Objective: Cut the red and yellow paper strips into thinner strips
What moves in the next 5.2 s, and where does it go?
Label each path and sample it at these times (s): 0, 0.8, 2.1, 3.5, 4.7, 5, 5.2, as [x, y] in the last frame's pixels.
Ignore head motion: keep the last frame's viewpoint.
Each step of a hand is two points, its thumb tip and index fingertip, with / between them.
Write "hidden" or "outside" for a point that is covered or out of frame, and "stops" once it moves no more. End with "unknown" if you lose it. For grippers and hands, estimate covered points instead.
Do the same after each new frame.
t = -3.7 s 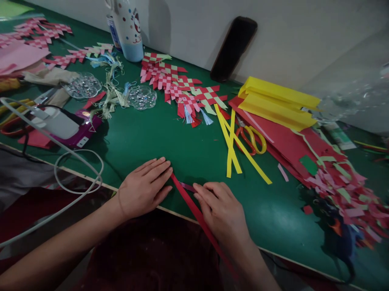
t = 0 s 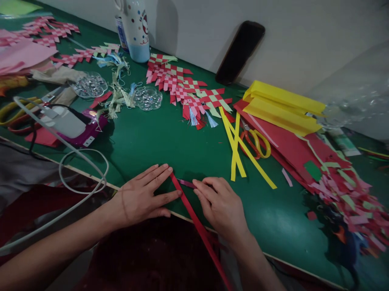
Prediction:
red paper strip: [196, 220] hidden [196, 221] [195, 187] [191, 161] [189, 141] [196, 150]
purple craft knife: [188, 184] [187, 179] [189, 168] [206, 190] [214, 212] [238, 201] [285, 168]
thin red paper sliver: hidden hidden hidden hidden [190, 192] [205, 176] [258, 149]
right hand: [198, 189]/[193, 181] [196, 184]/[191, 176] [199, 174]/[193, 167] [215, 196]/[210, 197] [219, 215]/[215, 214] [242, 202]/[237, 199] [280, 169]/[276, 168]

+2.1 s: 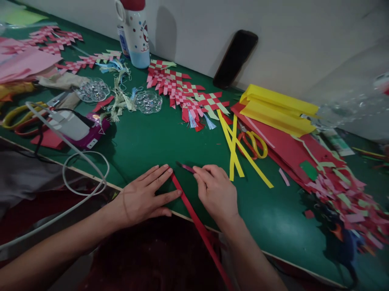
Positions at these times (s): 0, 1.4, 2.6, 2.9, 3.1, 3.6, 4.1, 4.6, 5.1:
red paper strip: [196, 220] [194, 187] [191, 161] [188, 142] [195, 151] [194, 195] [193, 186] [178, 182] [171, 182]
purple craft knife: [188, 168] [205, 190] [213, 211] [236, 199] [280, 167] [278, 183] [245, 220] [246, 215] [240, 219]
thin red paper sliver: hidden hidden [188, 190] [202, 174] [253, 149] [234, 151] stops
left hand: [169, 212]/[182, 192] [183, 182]/[184, 180] [163, 165]/[163, 167] [152, 160]/[154, 161] [154, 163]/[157, 164] [169, 181]/[175, 182] [168, 180]/[175, 177] [204, 215]/[211, 210] [200, 207]/[206, 206]
right hand: [198, 174]/[193, 168] [214, 196]/[209, 196] [218, 214]/[214, 213] [240, 201]/[235, 198] [275, 169]/[272, 167] [266, 180]/[262, 173] [235, 217]/[231, 218] [223, 221]/[218, 213] [222, 220]/[217, 217]

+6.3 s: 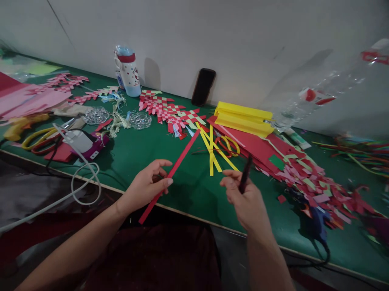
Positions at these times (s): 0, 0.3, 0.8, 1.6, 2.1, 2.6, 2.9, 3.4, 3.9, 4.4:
red paper strip: [171, 174] [165, 152] [163, 173] [163, 171] [163, 171] [162, 172] [166, 169] stops
purple craft knife: [246, 174] [187, 194] [203, 189] [213, 199] [214, 196] [211, 195] [211, 200] [210, 198] [209, 197] [206, 193]
left hand: [173, 179]/[172, 166] [172, 163]/[163, 154] [170, 190]/[179, 183] [185, 192]/[190, 181] [185, 195]/[190, 185] [181, 199]/[190, 188] [183, 203]/[190, 188] [185, 207]/[190, 188] stops
right hand: [225, 177]/[222, 174] [171, 200]/[172, 199] [196, 190]/[195, 186] [222, 205]/[219, 201] [221, 202]/[219, 198] [220, 199]/[217, 195] [218, 204]/[215, 200] [218, 201]/[215, 198] [217, 198]/[214, 196] [214, 195]/[211, 192]

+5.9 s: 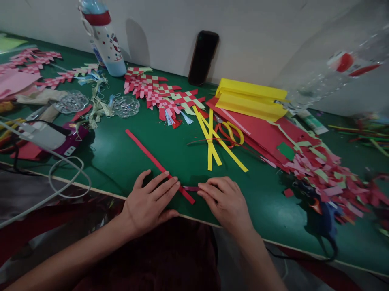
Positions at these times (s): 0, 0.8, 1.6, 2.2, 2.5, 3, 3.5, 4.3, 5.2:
red paper strip: [160, 167] [161, 172] [162, 173] [162, 173] [162, 172] [162, 173] [162, 172] [162, 172] [164, 183]
purple craft knife: [192, 188] [190, 196] [192, 194] [186, 189] [188, 188] [186, 190] [184, 186] [183, 181] [182, 187]
left hand: [178, 210]/[181, 185] [171, 213]/[172, 179] [170, 212]/[176, 185] [171, 213]/[173, 180] [171, 214]/[170, 178] [171, 211]/[174, 182] [171, 213]/[176, 183] [170, 215]/[177, 186] [159, 222]/[174, 195]
right hand: [201, 190]/[199, 186] [200, 198]/[197, 194] [201, 196]/[198, 193] [194, 191]/[192, 187] [195, 189]/[193, 185] [193, 193]/[191, 189] [192, 189]/[190, 185] [190, 184]/[188, 180] [189, 190]/[187, 186]

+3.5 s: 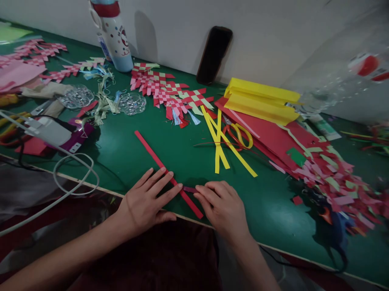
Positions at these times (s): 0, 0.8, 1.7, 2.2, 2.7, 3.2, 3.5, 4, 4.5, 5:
red paper strip: [168, 174] [168, 173] [170, 184] [170, 184] [170, 187] [171, 188] [171, 188] [171, 188] [172, 194] [172, 195]
purple craft knife: [191, 189] [189, 184] [188, 190] [185, 187] [186, 190] [183, 189] [184, 186] [182, 184] [184, 192] [180, 190]
left hand: [176, 216]/[182, 186] [176, 218]/[183, 189] [164, 224]/[180, 198] [163, 224]/[181, 199] [161, 226]/[178, 192] [158, 226]/[179, 194] [158, 226]/[179, 194] [157, 227]/[177, 190] [157, 220]/[166, 178] [157, 220]/[165, 178]
right hand: [199, 193]/[197, 188] [197, 187]/[195, 183] [196, 193]/[194, 189] [194, 188]/[192, 184] [193, 192]/[191, 188] [190, 191]/[189, 186] [191, 188]/[189, 184] [190, 186]/[188, 182] [191, 194]/[189, 190] [189, 192]/[186, 188]

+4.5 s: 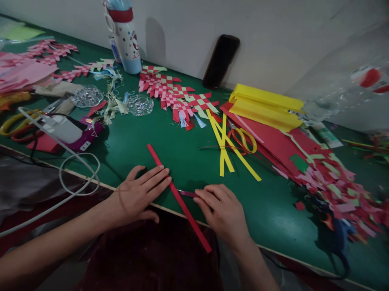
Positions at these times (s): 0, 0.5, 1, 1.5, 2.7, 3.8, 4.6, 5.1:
red paper strip: [177, 196] [177, 196] [177, 196] [180, 200] [178, 204] [177, 215] stops
purple craft knife: [190, 194] [186, 191] [184, 188] [186, 190] [181, 189] [181, 194] [180, 187] [177, 183]
right hand: [197, 196]/[195, 192] [195, 193]/[192, 189] [192, 189]/[190, 185] [194, 192]/[191, 188] [188, 192]/[186, 188] [186, 198]/[185, 194] [188, 191]/[186, 188] [184, 186]/[183, 183]

